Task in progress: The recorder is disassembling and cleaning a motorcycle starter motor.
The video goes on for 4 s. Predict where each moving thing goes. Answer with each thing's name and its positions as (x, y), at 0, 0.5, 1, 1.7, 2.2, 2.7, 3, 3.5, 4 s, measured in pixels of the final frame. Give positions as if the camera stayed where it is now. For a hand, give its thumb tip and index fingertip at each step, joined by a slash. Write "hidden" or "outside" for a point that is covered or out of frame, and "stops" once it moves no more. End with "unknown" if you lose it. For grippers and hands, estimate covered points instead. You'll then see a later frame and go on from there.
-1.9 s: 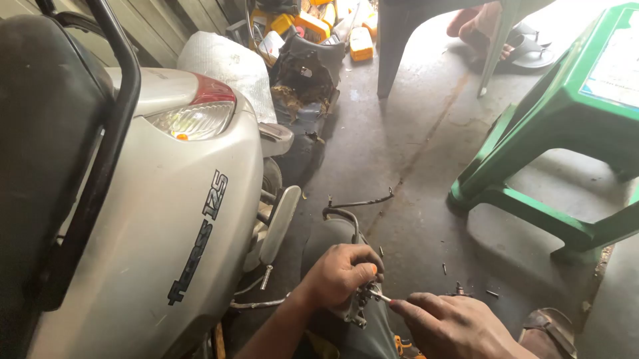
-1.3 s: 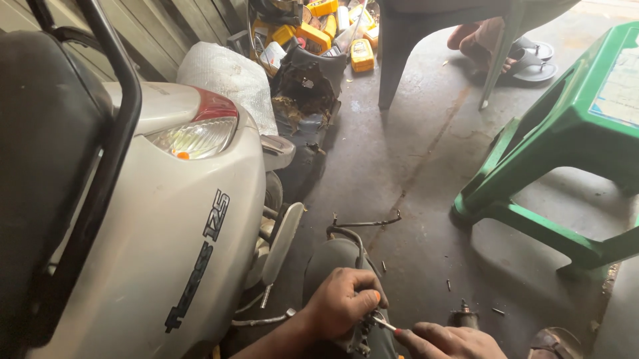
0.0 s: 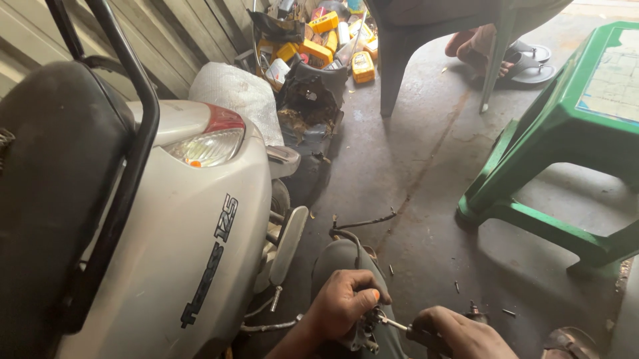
left hand: (374, 296)/(382, 301) (369, 297)/(378, 302) (374, 300)/(382, 303) (375, 299)/(383, 304) (374, 300)/(382, 304) (378, 299)/(386, 302) (377, 298)/(385, 302) (382, 303)/(389, 306) (389, 308)/(394, 311)
right hand: (430, 345)/(417, 323) (422, 353)/(407, 330) (425, 353)/(410, 329) (427, 358)/(410, 328) (419, 352)/(405, 329) (433, 354)/(409, 332) (425, 352)/(406, 327) outside/(413, 341) outside/(418, 339)

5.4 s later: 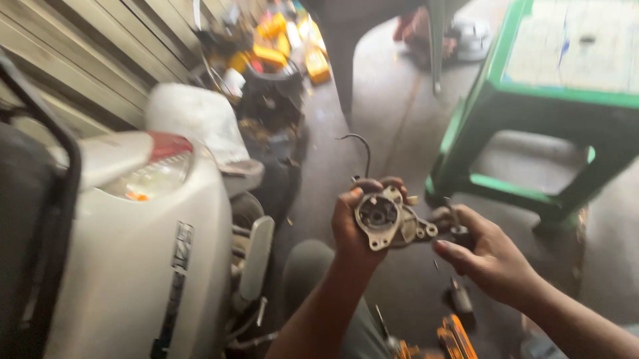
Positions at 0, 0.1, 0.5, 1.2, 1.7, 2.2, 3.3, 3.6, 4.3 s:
starter motor end housing with cable: (385, 216) (387, 217) (361, 201) (364, 203) (374, 205) (360, 241) (366, 222) (375, 213) (405, 233)
dark-handled screwdriver: (455, 221) (444, 233) (464, 221) (518, 213) (474, 237) (460, 234) (473, 221) (461, 228) hidden
left hand: (357, 191)/(377, 186) (361, 196)/(380, 191) (370, 203)/(400, 192) (436, 263)/(419, 196) (441, 263)/(418, 194) (442, 262)/(417, 197) (432, 251)/(402, 190) (430, 251)/(409, 192) (414, 205)/(391, 184)
right hand: (437, 247)/(432, 226) (427, 261)/(427, 229) (436, 244)/(438, 219) (485, 219)/(483, 208) (445, 247)/(445, 236) (439, 247)/(441, 237) (452, 235)/(455, 203) (443, 265)/(445, 194) (416, 264)/(432, 241)

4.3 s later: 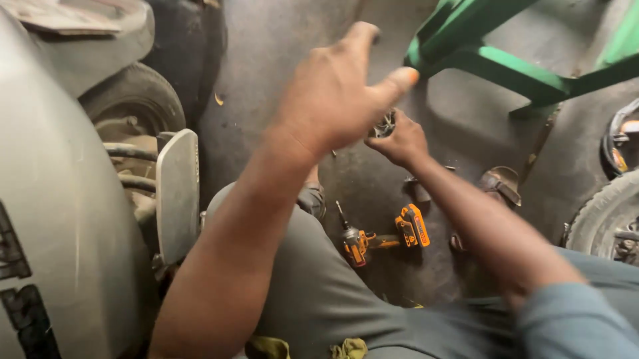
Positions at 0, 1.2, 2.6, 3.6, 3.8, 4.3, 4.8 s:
starter motor end housing with cable: (382, 125) (361, 129) stops
cylindrical metal motor casing: (417, 189) (417, 189) (463, 164) (436, 181) (435, 182) (442, 189) (446, 195)
motor armature with geared shaft: (405, 164) (405, 164) (479, 161) (453, 183) (452, 184) (458, 193) (462, 197)
left hand: (408, 76)/(367, 30) (410, 85)/(375, 56) (528, 232)/(531, 146) (503, 213)/(511, 129) (486, 218)/(503, 126) (478, 211)/(510, 129) (506, 211)/(525, 141)
right hand: (365, 144)/(387, 115) (373, 176)/(382, 173) (512, 213)/(525, 141) (502, 213)/(514, 167) (490, 218)/(504, 166) (492, 221)/(511, 176) (499, 228)/(516, 189)

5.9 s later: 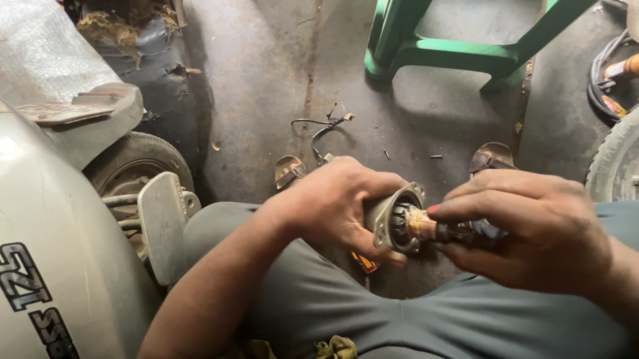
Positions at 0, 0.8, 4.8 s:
cylindrical metal motor casing: (394, 219) (339, 196) (273, 104)
motor armature with geared shaft: (421, 224) (502, 141) (245, 22)
left hand: (397, 264)/(408, 206) (345, 234)/(353, 188) (291, 134)/(287, 67)
right hand: (445, 244)/(440, 211) (532, 157)/(548, 124) (369, 276)/(360, 266)

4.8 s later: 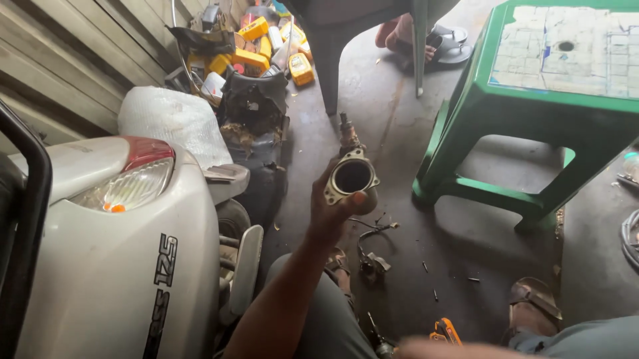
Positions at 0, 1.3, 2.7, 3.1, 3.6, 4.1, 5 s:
cylindrical metal motor casing: (352, 179) (390, 218) (376, 192) (381, 200) (382, 201) (385, 203) (390, 205)
motor armature with geared shaft: (348, 137) (444, 190) (538, 178) (523, 187) (515, 187) (512, 188) (516, 184)
yellow-green rag: hidden (467, 250) (515, 236) (508, 243) (507, 243) (507, 243) (504, 255)
left hand: (363, 196)/(363, 162) (358, 201)/(416, 216) (365, 203)/(393, 173) (378, 221)/(394, 172) (386, 228)/(396, 181) (389, 230)/(400, 183) (396, 234)/(406, 184)
right hand: (399, 356)/(390, 345) (464, 223)/(444, 195) (513, 201)/(521, 181) (501, 208)/(506, 186) (498, 208)/(502, 189) (492, 208)/(498, 194) (514, 202)/(496, 188)

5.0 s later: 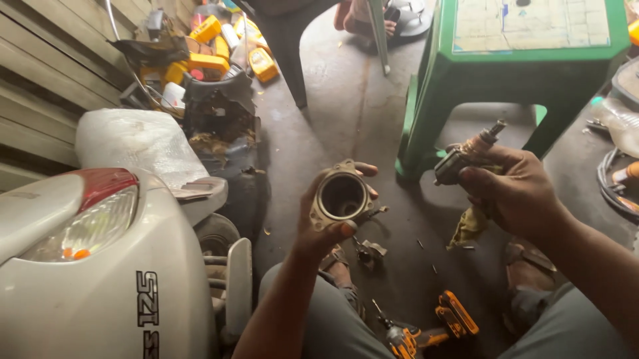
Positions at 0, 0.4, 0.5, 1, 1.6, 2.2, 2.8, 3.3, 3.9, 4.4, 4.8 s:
cylindrical metal motor casing: (341, 197) (347, 195) (343, 202) (351, 196) (352, 201) (363, 208) (378, 216) (367, 201) (358, 188) (369, 173) (365, 182)
motor armature with geared shaft: (468, 154) (468, 151) (459, 163) (520, 129) (565, 147) (557, 144) (469, 157) hidden hidden hidden hidden
yellow-green rag: (467, 226) (470, 217) (458, 228) (494, 193) (529, 198) (529, 198) (478, 213) hidden hidden hidden (433, 205)
left hand: (349, 227)/(358, 173) (354, 230)/(358, 173) (352, 232)/(357, 175) (363, 227)/(364, 176) (369, 228)/(361, 180) (386, 232)/(371, 184) (402, 240)/(377, 186) (389, 226)/(366, 171) (373, 208)/(354, 162) (385, 197)/(361, 153) (387, 208)/(366, 160)
right hand: (469, 173)/(451, 161) (464, 171)/(451, 159) (459, 179)/(449, 163) (502, 154)/(507, 137) (527, 168)/(553, 146) (521, 166)/(550, 148) (459, 176)/(463, 165) (430, 207)/(434, 195) (402, 219)/(401, 207) (386, 204)/(384, 190) (445, 211)/(435, 207)

